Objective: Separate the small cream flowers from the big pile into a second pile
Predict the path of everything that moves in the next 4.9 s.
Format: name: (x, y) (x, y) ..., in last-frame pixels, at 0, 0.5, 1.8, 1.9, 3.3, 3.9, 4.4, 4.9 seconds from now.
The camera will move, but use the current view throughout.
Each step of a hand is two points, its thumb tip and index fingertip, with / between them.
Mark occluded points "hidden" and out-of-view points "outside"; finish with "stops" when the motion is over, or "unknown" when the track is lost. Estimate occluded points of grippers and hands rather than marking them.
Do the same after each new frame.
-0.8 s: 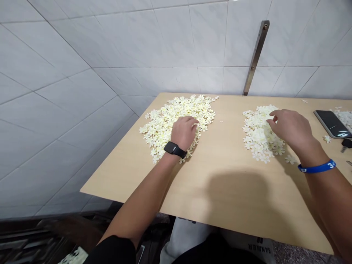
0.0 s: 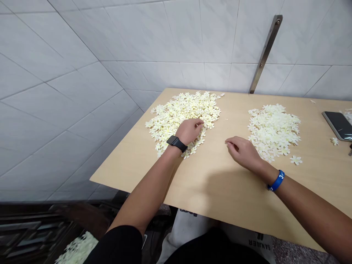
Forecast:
small stack of cream flowers: hidden hidden (236, 133) (235, 135) (235, 140) (235, 134) (232, 137) (234, 137)
left hand: (200, 125)/(203, 125) (211, 130)/(211, 128) (238, 138)/(239, 132) (237, 139)/(236, 137) (237, 145)/(241, 133) (237, 141)/(242, 130) (233, 139)/(236, 135) (236, 139)/(238, 136)
right hand: (229, 143)/(225, 146) (228, 144)/(224, 147) (241, 127)/(240, 140) (237, 130)/(239, 142) (235, 134)/(235, 146) (237, 132)/(234, 135) (235, 134)/(229, 138) (234, 138)/(234, 138)

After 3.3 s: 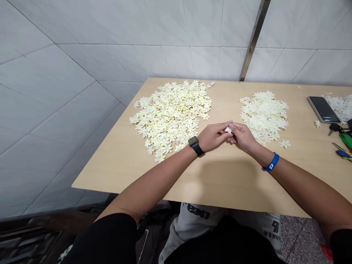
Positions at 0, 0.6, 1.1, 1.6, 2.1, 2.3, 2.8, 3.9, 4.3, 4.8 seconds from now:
left hand: (231, 134)/(233, 122) (230, 130)/(235, 119) (226, 129)/(229, 125) (229, 129)/(230, 126) (230, 130)/(232, 123) (224, 127)/(228, 122) (231, 137)/(227, 131) (222, 129)/(229, 121) (224, 128)/(227, 123) (224, 129)/(226, 132)
right hand: (229, 123)/(229, 135) (230, 122)/(227, 125) (228, 123)/(222, 128) (227, 128)/(227, 128) (230, 123)/(227, 128) (230, 122)/(226, 129) (223, 130)/(223, 140) (226, 126)/(220, 131) (224, 126)/(223, 125) (224, 125)/(225, 128)

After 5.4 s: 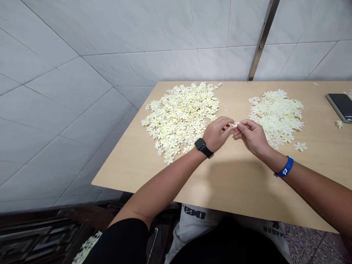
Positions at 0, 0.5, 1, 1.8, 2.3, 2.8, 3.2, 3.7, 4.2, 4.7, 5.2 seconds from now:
left hand: (234, 126)/(234, 124) (233, 126)/(237, 125) (231, 125)/(236, 128) (231, 124)/(231, 132) (238, 128)/(234, 127) (235, 128)/(232, 129) (234, 127)/(233, 129) (233, 127)/(232, 129) (234, 128)/(234, 132) (231, 122)/(232, 125) (232, 125)/(235, 125)
right hand: (237, 124)/(237, 127) (237, 125)/(236, 120) (237, 125)/(237, 124) (235, 126)/(237, 124) (232, 128)/(236, 130) (234, 127)/(236, 131) (233, 128)/(236, 131) (235, 128)/(237, 131) (235, 129)/(238, 132) (235, 125)/(238, 123) (235, 127)/(236, 130)

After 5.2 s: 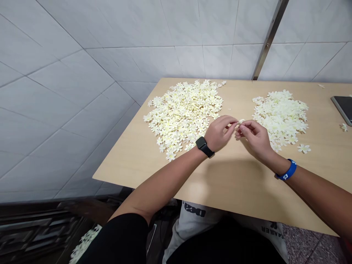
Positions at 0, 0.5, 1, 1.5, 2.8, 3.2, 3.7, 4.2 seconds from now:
left hand: (236, 124)/(239, 124) (234, 124)/(239, 125) (238, 124)/(237, 126) (242, 128)/(240, 128) (244, 125)/(240, 128) stops
right hand: (239, 126)/(240, 130) (244, 121)/(240, 125) (243, 124)/(243, 120) (243, 125)/(244, 119) (242, 126)/(239, 127) stops

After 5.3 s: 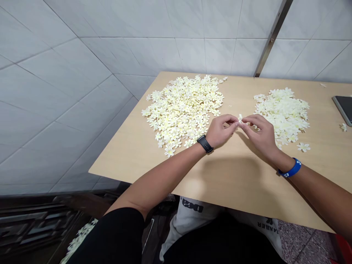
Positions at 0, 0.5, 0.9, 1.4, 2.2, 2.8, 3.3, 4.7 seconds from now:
left hand: (241, 123)/(239, 126) (236, 120)/(235, 123) (244, 124)/(240, 126) (243, 124)/(241, 126) (244, 125)/(243, 127) (234, 118)/(233, 122) (242, 122)/(240, 125) (241, 120)/(237, 123)
right hand: (240, 125)/(240, 124) (255, 119)/(252, 116) (241, 124)/(240, 126) (242, 125)/(240, 126) (242, 125)/(242, 128) (258, 119)/(252, 120) (241, 126)/(241, 125) (254, 121)/(252, 126)

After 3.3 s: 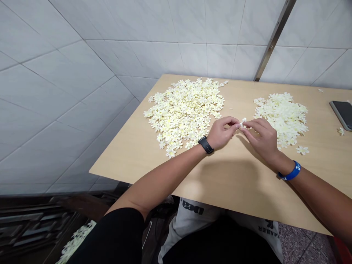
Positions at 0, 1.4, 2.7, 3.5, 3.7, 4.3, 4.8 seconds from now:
left hand: (243, 125)/(240, 128) (241, 123)/(237, 125) (247, 127)/(243, 130) (240, 123)/(238, 126) (239, 123)/(237, 126) (239, 122)/(235, 125) (235, 121)/(234, 124)
right hand: (242, 128)/(241, 128) (254, 124)/(252, 129) (247, 128)/(243, 130) (249, 124)/(247, 125) (255, 121)/(253, 124) (254, 122)/(252, 126) (255, 122)/(253, 120)

